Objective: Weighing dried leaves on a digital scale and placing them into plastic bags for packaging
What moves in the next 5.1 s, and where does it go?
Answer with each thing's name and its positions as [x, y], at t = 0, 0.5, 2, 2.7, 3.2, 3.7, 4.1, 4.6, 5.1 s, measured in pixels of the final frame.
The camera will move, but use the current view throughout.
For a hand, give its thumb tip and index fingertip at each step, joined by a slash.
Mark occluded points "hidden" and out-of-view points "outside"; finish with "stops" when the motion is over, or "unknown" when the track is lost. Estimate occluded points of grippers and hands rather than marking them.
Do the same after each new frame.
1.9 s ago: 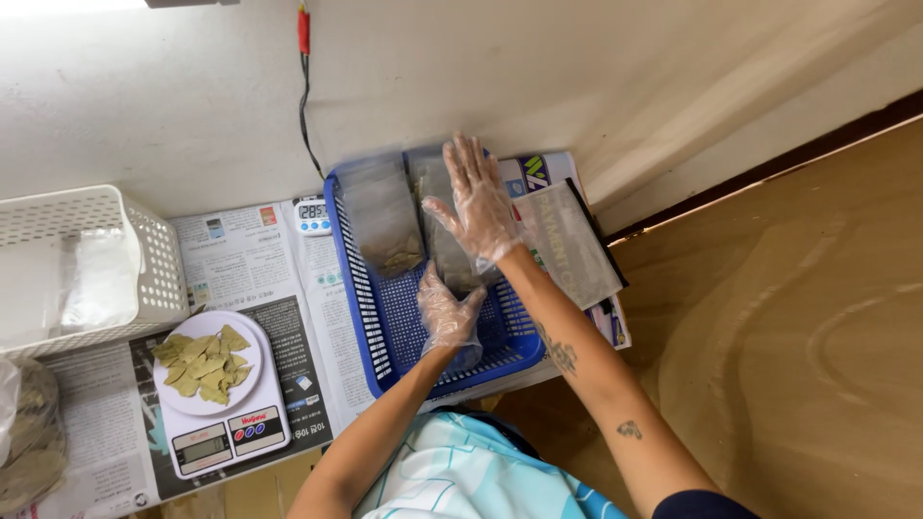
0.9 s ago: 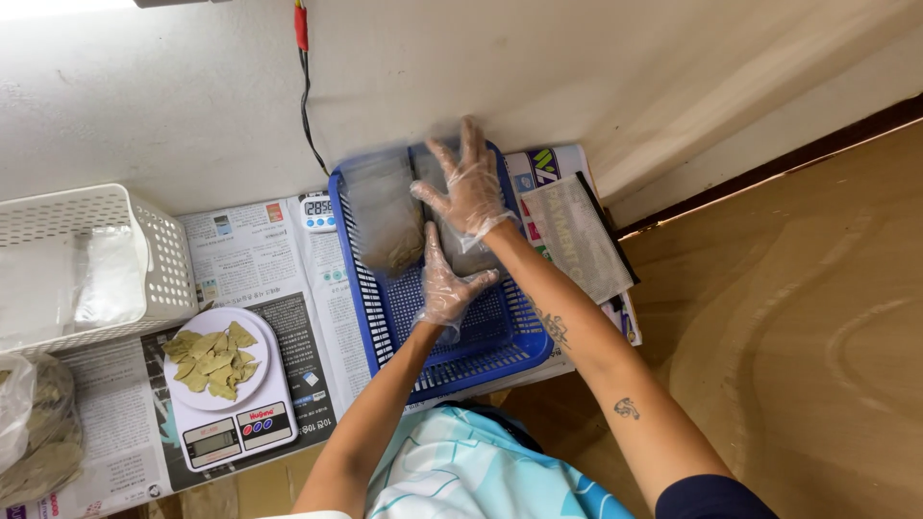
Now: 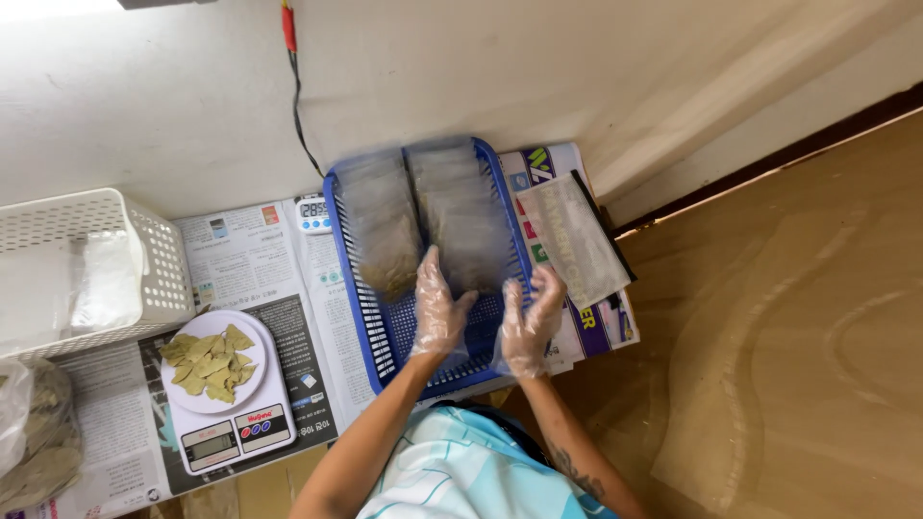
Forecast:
bunch of clear plastic bags of dried leaves: [382, 226] [382, 226] [382, 226] [365, 223] [374, 229] [379, 234] [370, 214] [434, 332] [465, 297]
left hand: [475, 294]/[433, 244] [477, 301]/[436, 262] [407, 306]/[415, 258] [389, 261]/[368, 163] [388, 236]/[368, 178] [393, 237]/[383, 233] [373, 206]/[371, 216] [424, 292]/[416, 302] [482, 268]/[459, 264]
right hand: [513, 281]/[537, 266] [472, 278]/[474, 272] [471, 308]/[483, 294] [393, 291]/[414, 275] [388, 288]/[412, 274] [389, 281]/[411, 268] [395, 283]/[402, 262] [452, 354]/[502, 287] [456, 341]/[501, 278]

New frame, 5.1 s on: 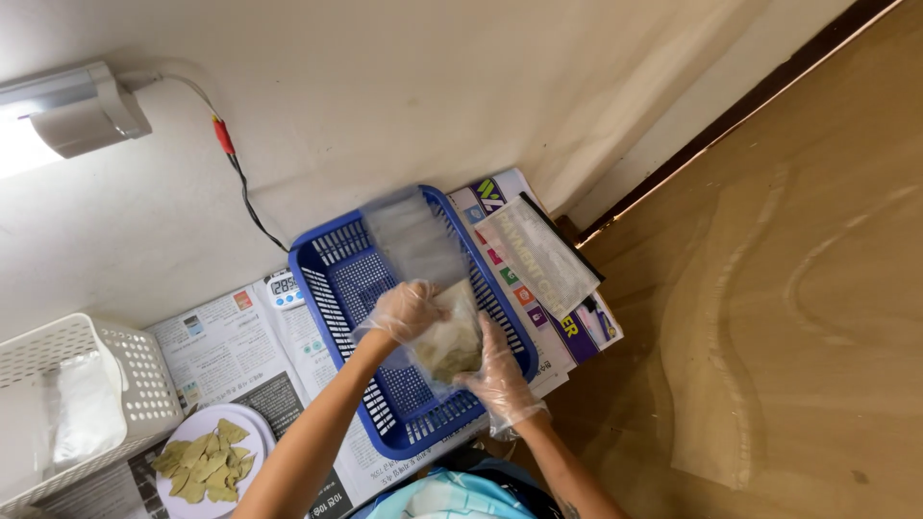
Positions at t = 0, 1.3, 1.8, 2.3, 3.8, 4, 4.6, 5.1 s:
bunch of clear plastic bags of dried leaves: [446, 337] [470, 318] [472, 327] [487, 346] [482, 345] [473, 345] [462, 354] [468, 343]
left hand: [460, 304]/[437, 305] [464, 331]/[417, 301] [441, 330]/[420, 312] [446, 318]/[423, 297] [434, 359]/[427, 327] [420, 323]/[404, 314] [392, 244]/[374, 248] [377, 225]/[387, 234]
right hand: [450, 381]/[479, 310] [499, 337]/[511, 303] [512, 330]/[525, 306] [537, 339]/[536, 323] [496, 292]/[507, 282] [511, 307]/[509, 283] [444, 362]/[451, 310] [498, 390]/[444, 344]

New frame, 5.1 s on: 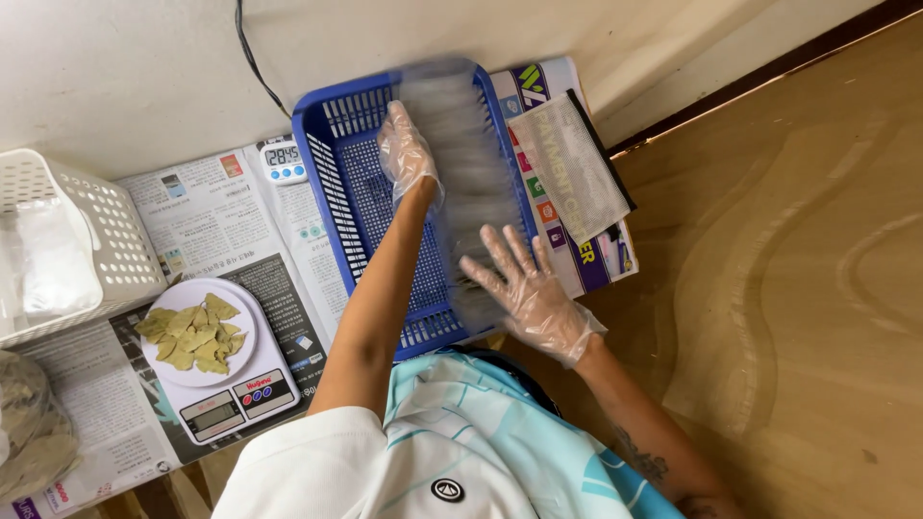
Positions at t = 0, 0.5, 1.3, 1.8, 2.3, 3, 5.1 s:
bunch of clear plastic bags of dried leaves: [487, 262] [480, 252] [479, 244] [482, 250] [476, 251] [490, 225] [494, 252]
left hand: [398, 104]/[406, 118] [416, 126]/[410, 117] [418, 133]/[404, 102] [408, 183]/[392, 166] [483, 313]/[426, 220] [495, 275]/[441, 226] [464, 232]/[426, 205]
right hand: [507, 314]/[462, 261] [509, 281]/[462, 245] [511, 259]/[468, 237] [504, 288]/[473, 247] [501, 272]/[467, 231] [520, 284]/[576, 221] [586, 249]/[553, 219]

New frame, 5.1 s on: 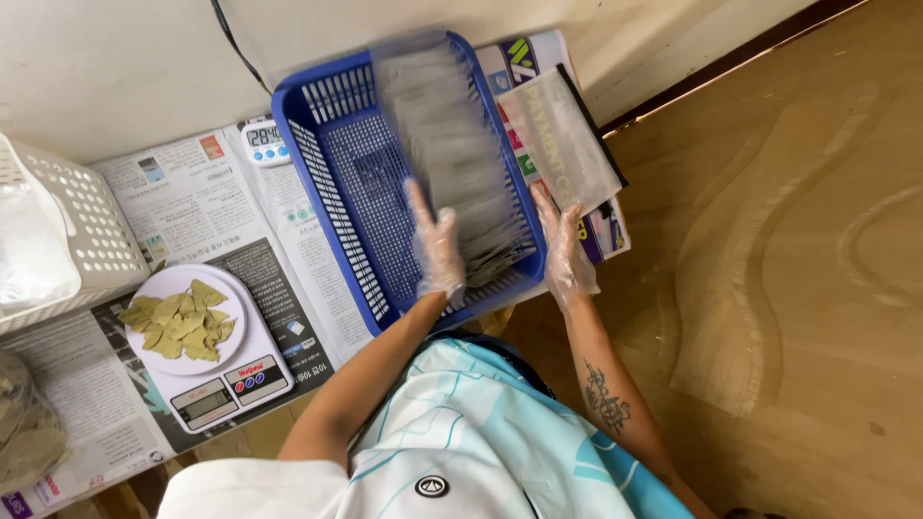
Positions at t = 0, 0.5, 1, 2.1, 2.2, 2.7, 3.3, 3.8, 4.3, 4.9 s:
left hand: [448, 213]/[408, 187] [384, 253]/[384, 225] [399, 216]/[406, 177] [418, 141]/[403, 118] [416, 141]/[406, 125] [421, 143]/[394, 110] [432, 118]/[416, 115] [374, 108]/[343, 90] [409, 115]/[381, 96] [380, 100]/[364, 88]
right hand: [572, 227]/[538, 198] [595, 229]/[554, 213] [554, 183]/[534, 169] [443, 110]/[453, 104] [440, 107]/[461, 115] [447, 83]/[446, 67] [447, 90]/[442, 75] [476, 51]/[471, 33] [462, 76]/[465, 47] [388, 92]/[395, 24]

